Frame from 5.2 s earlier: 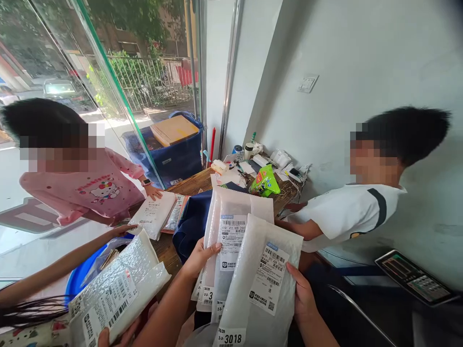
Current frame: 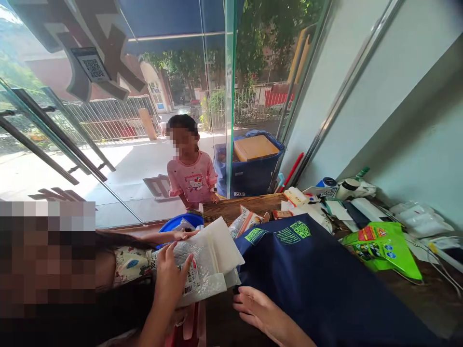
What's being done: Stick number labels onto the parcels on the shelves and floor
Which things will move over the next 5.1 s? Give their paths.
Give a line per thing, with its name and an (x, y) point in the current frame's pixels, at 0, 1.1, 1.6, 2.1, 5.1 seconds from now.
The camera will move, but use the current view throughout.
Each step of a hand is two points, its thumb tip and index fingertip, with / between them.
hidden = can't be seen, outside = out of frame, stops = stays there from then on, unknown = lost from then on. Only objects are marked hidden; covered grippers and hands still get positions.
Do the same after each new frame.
stack of white bubble mailers (with 3017): (206, 262) (250, 270) (270, 263) (271, 258) (298, 310)
left hand: (189, 254)/(178, 244) (234, 242)/(242, 254) (216, 315)/(207, 315) (218, 299)/(218, 264) (262, 262)/(266, 261)
right hand: (244, 297)/(236, 294) (290, 242)/(285, 239) (307, 254)/(309, 253) (309, 246)/(308, 244) (349, 323)/(331, 313)

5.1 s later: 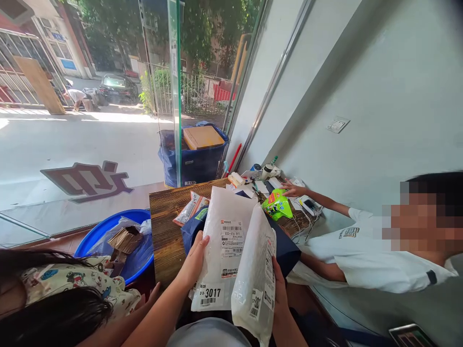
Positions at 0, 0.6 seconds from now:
right hand: (263, 256)/(254, 254) (272, 259)/(266, 257)

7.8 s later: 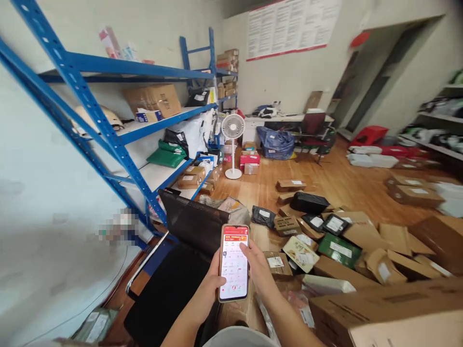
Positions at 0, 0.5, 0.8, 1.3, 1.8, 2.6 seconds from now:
smartphone: (234, 263) (240, 270) (247, 273) (250, 273) (252, 275) (254, 278)
left hand: (225, 280)/(224, 243) (225, 284)/(228, 245) (228, 292)/(235, 244) (231, 289)/(240, 243) (239, 284)/(241, 245) (240, 292)/(242, 248)
right hand: (239, 242)/(233, 240) (251, 260)/(240, 247) (249, 288)/(249, 252) (253, 283)/(252, 250) (255, 292)/(253, 252) (255, 296)/(256, 260)

